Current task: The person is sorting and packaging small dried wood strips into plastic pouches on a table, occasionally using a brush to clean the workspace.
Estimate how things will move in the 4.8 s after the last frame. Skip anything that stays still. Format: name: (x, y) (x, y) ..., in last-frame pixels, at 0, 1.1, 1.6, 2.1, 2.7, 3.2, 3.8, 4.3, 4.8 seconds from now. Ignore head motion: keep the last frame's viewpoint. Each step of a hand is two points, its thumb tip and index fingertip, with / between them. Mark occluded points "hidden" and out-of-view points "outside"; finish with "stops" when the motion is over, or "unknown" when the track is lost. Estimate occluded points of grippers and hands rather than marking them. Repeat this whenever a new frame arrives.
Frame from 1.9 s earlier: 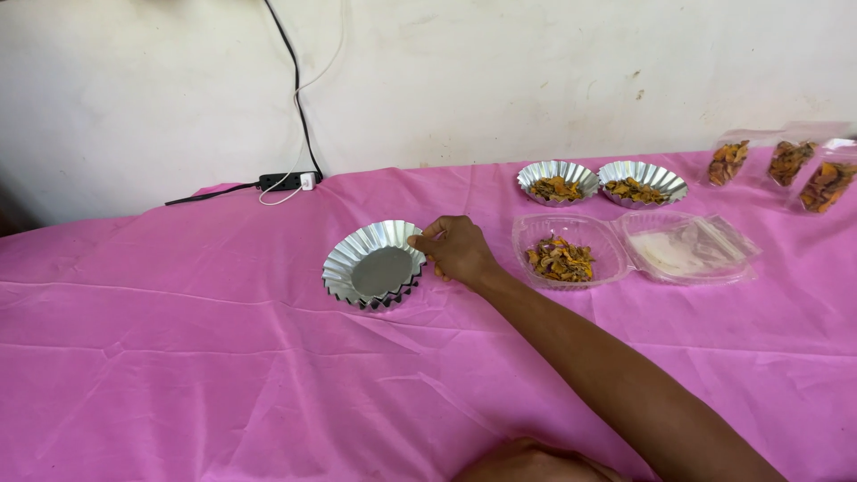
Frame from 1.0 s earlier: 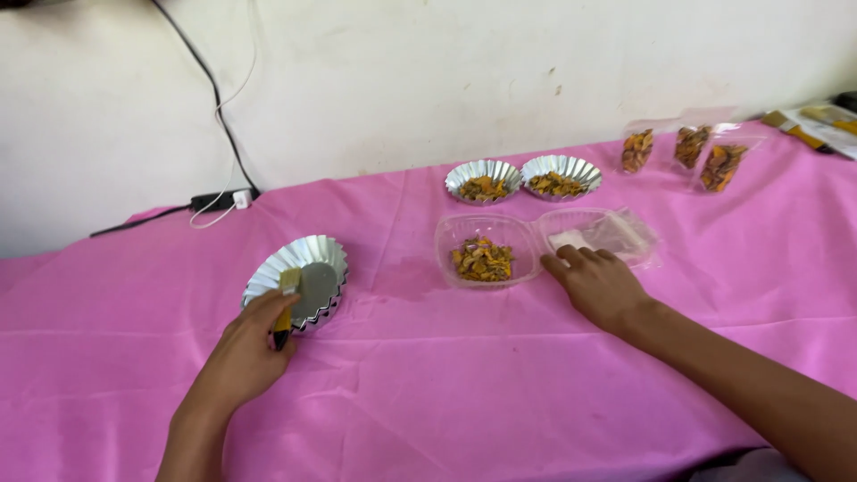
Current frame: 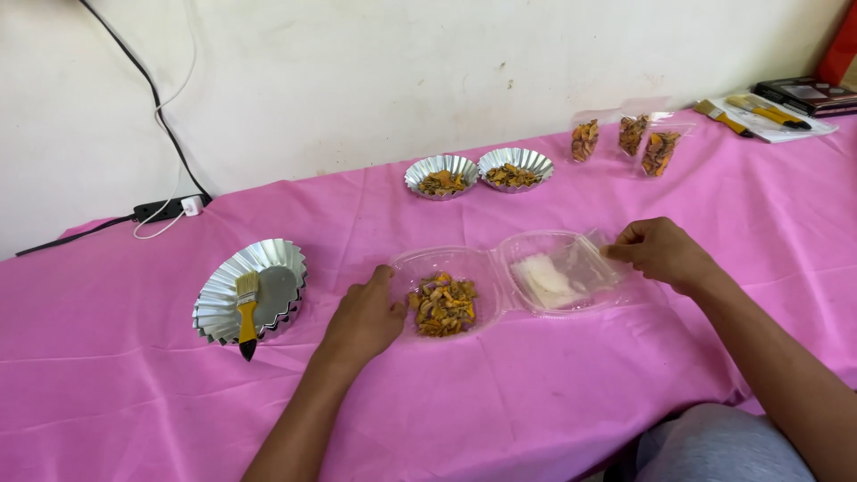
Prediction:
clear plastic clamshell container: (501, 281) (484, 285) stops
clear zip pouch: (589, 261) (478, 334) (502, 272) (520, 278) (521, 281) (487, 284) (496, 286) (494, 298) (514, 319)
left hand: (401, 302)/(392, 281) (480, 317)/(489, 339) (535, 296)/(506, 317) (512, 289)/(473, 310) (507, 297)/(462, 318) (488, 292)/(444, 326) (468, 307)/(442, 328) (483, 295)/(458, 309) (501, 308)/(491, 297)
right hand: (606, 246)/(627, 255) (483, 392)/(471, 292) (517, 311)/(541, 331) (539, 291)/(572, 324) (553, 284)/(574, 316) (837, 433)/(797, 412) outside (766, 473)/(750, 452) (498, 360)/(504, 270)

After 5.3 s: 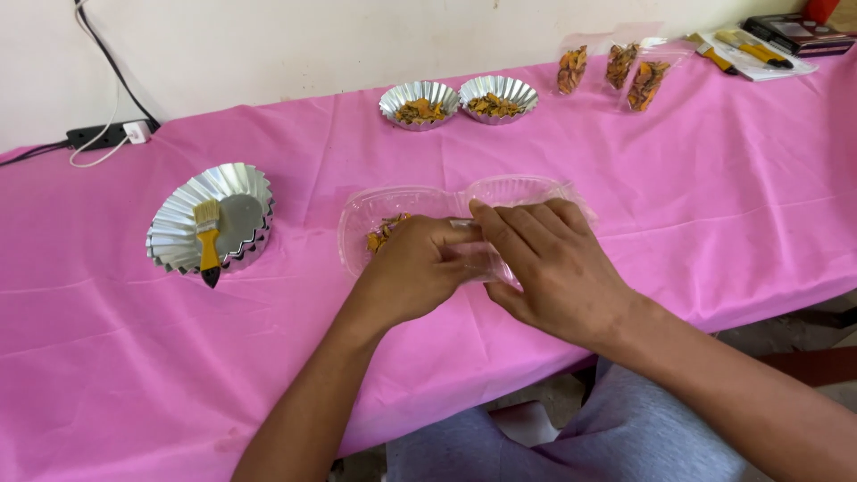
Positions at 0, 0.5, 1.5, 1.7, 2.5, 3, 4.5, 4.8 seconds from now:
clear zip pouch: (489, 245) (509, 208) (511, 213) (503, 211) (481, 229) (485, 221) (479, 213) (469, 214)
bunch of dried wood strips: (384, 234) hidden hidden hidden hidden hidden (413, 244) (412, 242)
left hand: (485, 247)/(509, 239) (486, 250)/(487, 198) (489, 243)/(481, 195) (486, 241)/(478, 197) (488, 259)/(484, 216) (480, 224)/(484, 219) (400, 220)/(410, 218) (407, 212)/(418, 206)
right hand: (485, 276)/(476, 204) (568, 210)/(574, 204) (568, 196)/(588, 205) (573, 204)/(583, 208) (467, 304)/(467, 183) (463, 252)/(464, 187) (465, 245)/(464, 173) (455, 242)/(457, 178)

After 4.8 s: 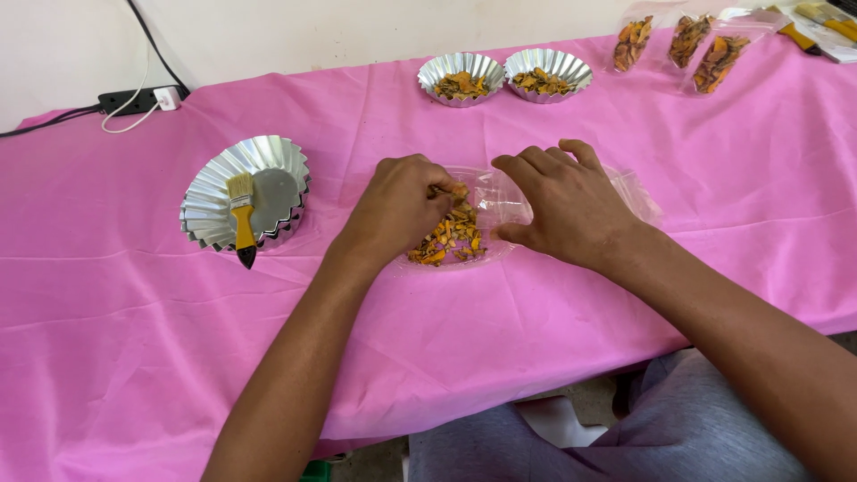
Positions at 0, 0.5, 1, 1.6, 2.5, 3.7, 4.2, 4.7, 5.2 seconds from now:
clear zip pouch: (512, 204) (493, 205) (493, 202) (489, 195) (493, 195) (509, 182) (511, 182) (500, 195) (548, 161)
left hand: (446, 199)/(458, 193) (459, 199)/(467, 190) (463, 195)/(471, 161) (457, 179)/(470, 160) (460, 187)/(475, 174) (451, 211)/(456, 203) (450, 169)/(468, 162) (469, 174)/(474, 163) (447, 172)/(449, 165)
right hand: (495, 233)/(501, 164) (484, 238)/(489, 167) (480, 236)/(489, 161) (473, 232)/(485, 152) (471, 235)/(485, 155) (481, 220)/(501, 138) (480, 227)/(501, 138) (472, 235)/(490, 149) (515, 171)/(547, 108)

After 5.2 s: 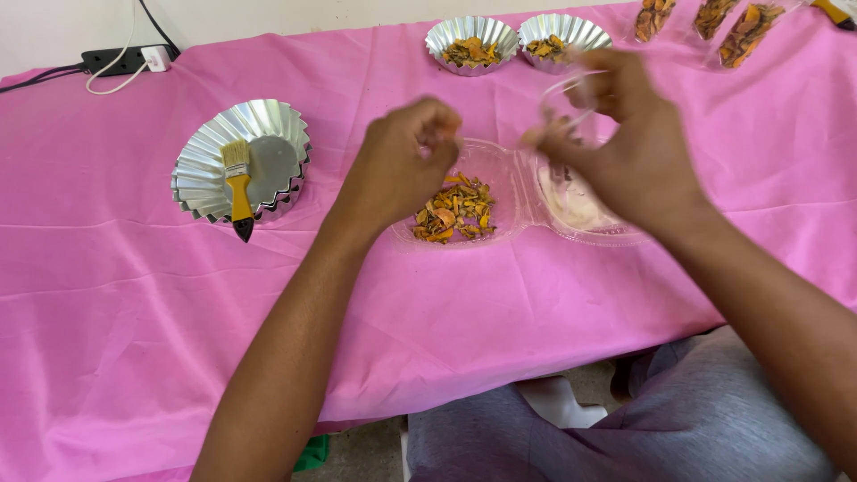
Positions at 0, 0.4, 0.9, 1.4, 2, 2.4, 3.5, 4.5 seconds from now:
clear zip pouch: (569, 134) (593, 122) (550, 156) (520, 168) (517, 168) (503, 172) (492, 164) (495, 160)
bunch of dried wood strips: (454, 210) (474, 206) (462, 195) (459, 175) (472, 168) (477, 177) (481, 168) (485, 159)
left hand: (459, 144)/(461, 136) (463, 214)/(469, 200) (439, 179)/(460, 185) (453, 173)/(482, 148) (472, 165)/(493, 143) (458, 174)/(489, 190) (471, 156)/(472, 129) (463, 145)/(491, 122)
right hand: (533, 145)/(571, 75) (553, 147)/(604, 62) (530, 204)/(550, 105) (513, 217)/(508, 120) (501, 208)/(505, 134) (490, 209)/(506, 146) (485, 203)/(497, 128) (469, 198)/(501, 120)

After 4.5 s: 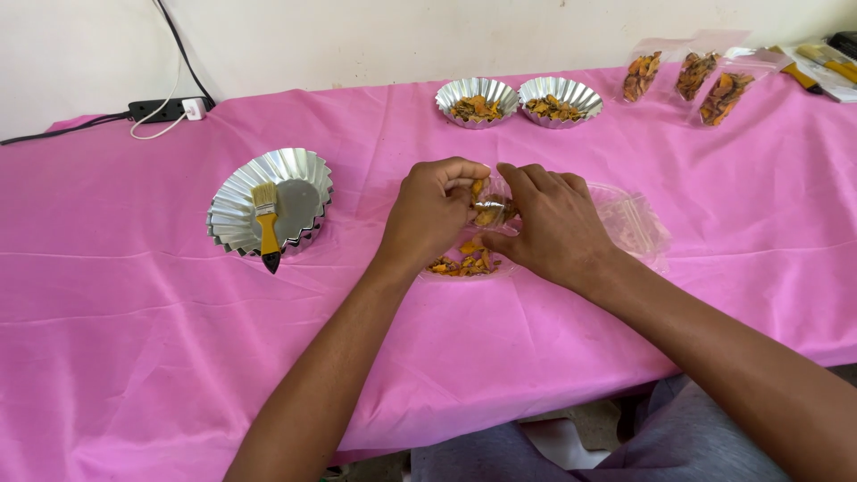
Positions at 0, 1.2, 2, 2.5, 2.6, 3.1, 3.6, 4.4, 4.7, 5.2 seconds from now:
clear zip pouch: (497, 205) (556, 169) (543, 188) (539, 192) (539, 192) (538, 193) (528, 203) (513, 200) stops
bunch of dried wood strips: (487, 205) (541, 205) (546, 194) (542, 198) (542, 198) (541, 199) (533, 208) (511, 202) (508, 200) (504, 202)
left hand: (468, 191)/(492, 173) (479, 236)/(467, 212) (494, 265)/(493, 227) (477, 266)/(486, 238) (468, 270)/(478, 246) (450, 270)/(458, 255) (460, 190)/(470, 160) (500, 191)/(506, 178) (482, 200)/(500, 191) (480, 199)/(481, 194)
right hand: (473, 239)/(501, 170) (546, 156)/(566, 119) (513, 220)/(552, 146) (509, 223)/(546, 151) (510, 223)/(546, 152) (512, 226)/(546, 152) (502, 238)/(530, 165) (498, 227)/(526, 166) (496, 230)/(521, 167) (495, 229)/(517, 165)

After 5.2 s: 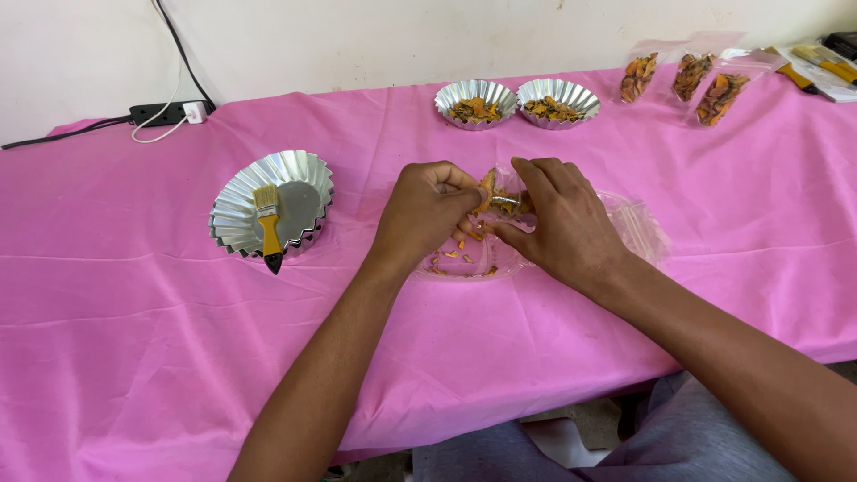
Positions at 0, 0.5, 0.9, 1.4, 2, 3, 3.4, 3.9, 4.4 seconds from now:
clear zip pouch: (509, 199) (506, 200) (529, 172) (523, 187) (526, 206) (526, 217) (527, 214) (532, 227) (552, 195)
bunch of dried wood strips: (503, 201) (503, 202) (527, 168) (521, 189) (525, 203) (523, 224) (527, 220) (531, 233) (556, 200)
left hand: (480, 198)/(480, 193) (481, 191)/(490, 182) (481, 155)/(490, 141) (496, 194)/(490, 167) (489, 188)/(495, 190) (504, 192)/(509, 191) (490, 181)/(493, 183) (518, 195)/(523, 200) (533, 207)/(525, 215)
right hand: (495, 228)/(516, 164) (489, 237)/(506, 165) (491, 204)/(545, 118) (544, 177)/(559, 127) (575, 178)/(566, 183) (562, 190)/(554, 188) (576, 174)/(566, 177) (551, 190)/(540, 197) (518, 232)/(562, 128)

